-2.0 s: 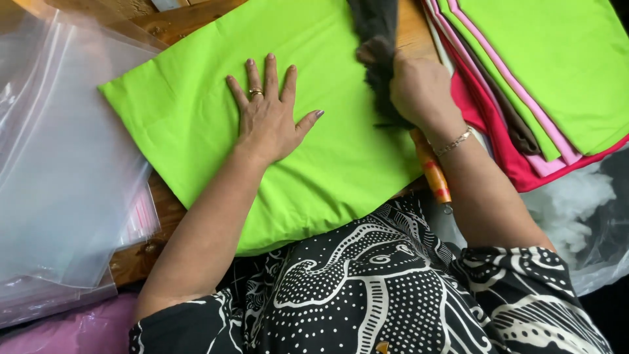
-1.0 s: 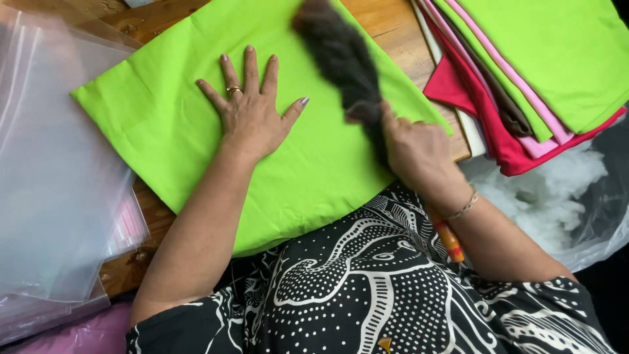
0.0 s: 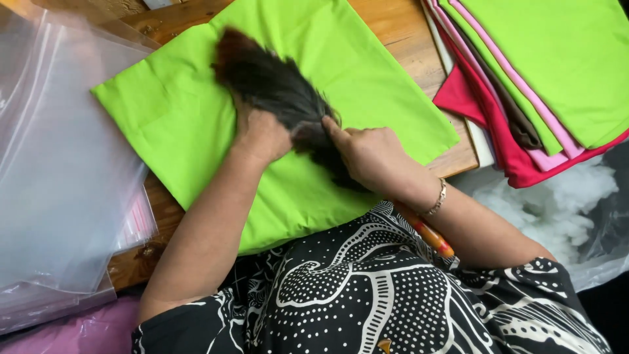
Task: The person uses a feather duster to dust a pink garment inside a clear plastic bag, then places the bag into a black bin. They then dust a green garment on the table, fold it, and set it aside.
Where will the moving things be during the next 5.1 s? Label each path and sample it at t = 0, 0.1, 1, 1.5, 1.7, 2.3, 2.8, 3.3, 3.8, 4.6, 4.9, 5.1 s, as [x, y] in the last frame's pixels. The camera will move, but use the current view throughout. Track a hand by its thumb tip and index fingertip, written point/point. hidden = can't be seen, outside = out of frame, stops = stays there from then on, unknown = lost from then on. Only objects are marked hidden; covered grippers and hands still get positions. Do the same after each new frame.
feather duster with orange handle: [322, 140] [349, 112] [393, 107] [395, 101] [404, 111] [339, 142] [371, 113] [342, 92] [281, 126] [336, 142] [406, 105] [364, 131]
lime green zippered fabric cover: [273, 113] [275, 116] [286, 122] [279, 125] [273, 122] [293, 125] [326, 130] [328, 124] [336, 128] [305, 138] [307, 131] [306, 137]
left hand: [305, 121]/[282, 98] [311, 112]/[289, 80] [330, 126]/[315, 81] [350, 90]/[324, 55] [365, 91]/[335, 54] [311, 129]/[275, 89] [331, 113]/[309, 94] [324, 114]/[294, 72] [319, 138]/[301, 99] [313, 113]/[278, 70] [304, 114]/[268, 85] [305, 114]/[277, 91]
right hand: [351, 139]/[334, 112] [379, 113]/[360, 86] [402, 108]/[396, 83] [409, 101]/[408, 70] [415, 111]/[410, 76] [366, 153]/[349, 124] [388, 115]/[380, 84] [357, 90]/[353, 73] [305, 113]/[287, 93] [366, 150]/[354, 117] [417, 117]/[417, 90] [380, 142]/[372, 106]

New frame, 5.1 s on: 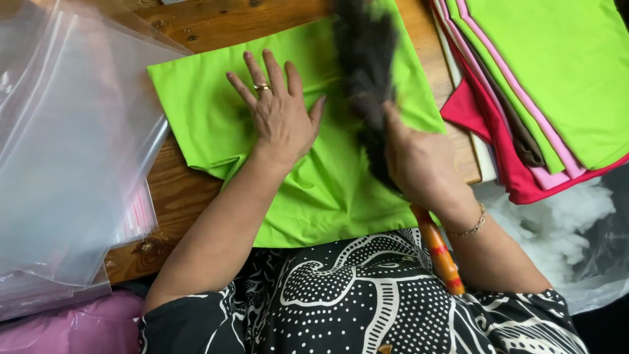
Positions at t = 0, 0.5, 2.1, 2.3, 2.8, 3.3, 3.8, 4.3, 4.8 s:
feather duster with orange handle: [381, 133] [418, 93] [443, 79] stops
lime green zippered fabric cover: [314, 133] [317, 129] [273, 90] [264, 98] [287, 55] [267, 56] [261, 59] [262, 59] [266, 54]
left hand: [316, 109]/[288, 83] [293, 89]/[264, 61] [241, 40]/outside [331, 111]/[286, 69] [280, 80]/[278, 29] [298, 109]/[293, 108] [318, 71]/[293, 97] [319, 105]/[297, 91] [299, 119]/[289, 122]
right hand: [391, 143]/[386, 106] [437, 96]/[429, 69] [364, 45]/[387, 45] [380, 70]/[383, 68] [358, 91]/[371, 92] [369, 30]/[386, 42] [305, 123]/[317, 110] [310, 107]/[323, 107] [332, 81]/[334, 81]

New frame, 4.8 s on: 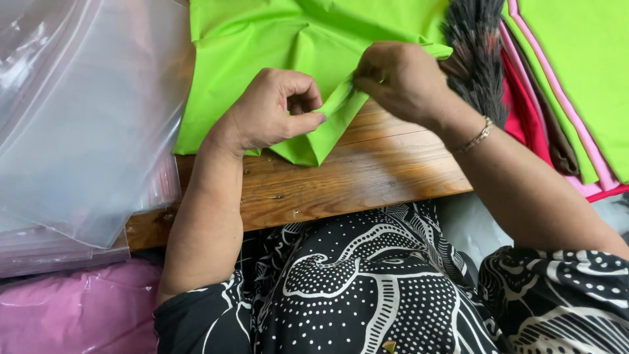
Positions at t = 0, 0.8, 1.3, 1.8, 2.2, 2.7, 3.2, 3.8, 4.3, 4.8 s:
lime green zippered fabric cover: [295, 51] [304, 63] [303, 58] [314, 78] [324, 92] [324, 86] [320, 94] [308, 82] [371, 71] [373, 93]
left hand: [323, 116]/[313, 118] [272, 130]/[261, 95] [336, 90]/[322, 108] [234, 7]/[246, 7] [329, 29]/[326, 17] [276, 94]/[273, 62] [291, 107]/[286, 100] [334, 95]/[332, 66] [277, 88]/[284, 84] [280, 78]/[288, 92]
right hand: [357, 82]/[359, 82] [484, 51]/[474, 44] [372, 96]/[381, 96] [420, 149]/[407, 144] [414, 71]/[401, 44] [431, 46]/[430, 27] [425, 44]/[421, 43] [357, 84]/[347, 48] [439, 20]/[457, 32] [425, 54]/[417, 43]

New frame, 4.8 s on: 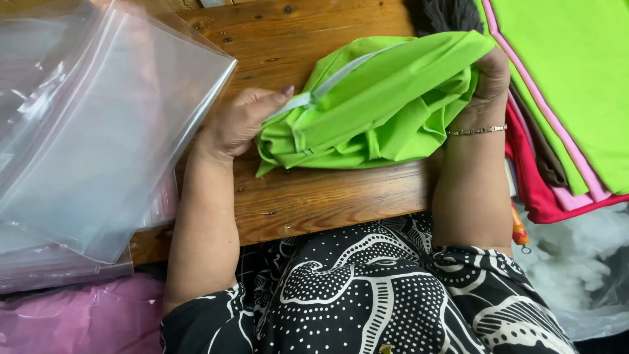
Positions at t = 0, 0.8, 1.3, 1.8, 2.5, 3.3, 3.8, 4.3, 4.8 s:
lime green zippered fabric cover: [374, 103] [325, 86] [331, 72] [357, 66] [346, 72] [348, 72] [327, 83] [335, 117] [335, 117]
left hand: [281, 89]/[289, 102] [264, 66]/[279, 61] [278, 79]/[243, 50] [243, 86]/[252, 38] [280, 85]/[266, 76] [295, 101]/[293, 85] [300, 104]/[302, 76] [317, 85]/[311, 95] [389, 171]/[409, 146]
right hand: [424, 65]/[417, 54] [379, 88]/[391, 31] [405, 85]/[417, 25] [438, 25]/[444, 20] [321, 119]/[329, 106] [353, 80]/[371, 74] [351, 89]/[355, 103] [344, 122]/[357, 116] outside

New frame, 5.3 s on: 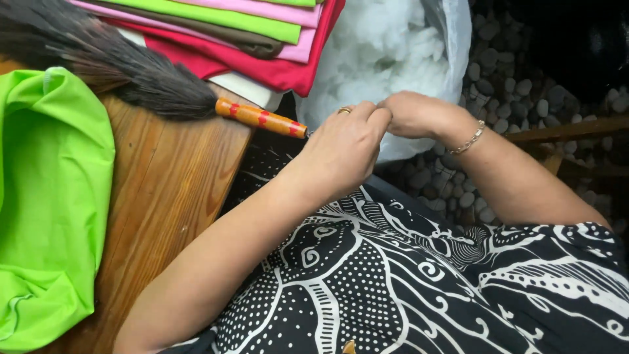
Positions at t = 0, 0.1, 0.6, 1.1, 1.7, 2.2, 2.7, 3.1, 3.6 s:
translucent plastic stuffing bag: [388, 64] [384, 77] [381, 99] [385, 99] [391, 92] stops
white fluffy stuffing: [383, 49] [383, 49] [383, 49] [375, 68] [366, 65] [379, 76] [373, 70] [365, 92] [361, 77]
left hand: [369, 139]/[378, 128] [369, 137]/[373, 130] [338, 162]/[339, 145] [345, 158]/[329, 78] [328, 133]/[323, 123] [345, 157]/[350, 94] [322, 133]/[315, 109] [347, 139]/[327, 80] [328, 138]/[328, 125]
right hand: [374, 128]/[383, 131] [370, 155]/[382, 151] [342, 100]/[353, 53] [345, 126]/[342, 121] [366, 71]/[399, 23] [354, 139]/[348, 137] [398, 105]/[407, 53] [359, 112]/[375, 108] [362, 79]/[393, 25]

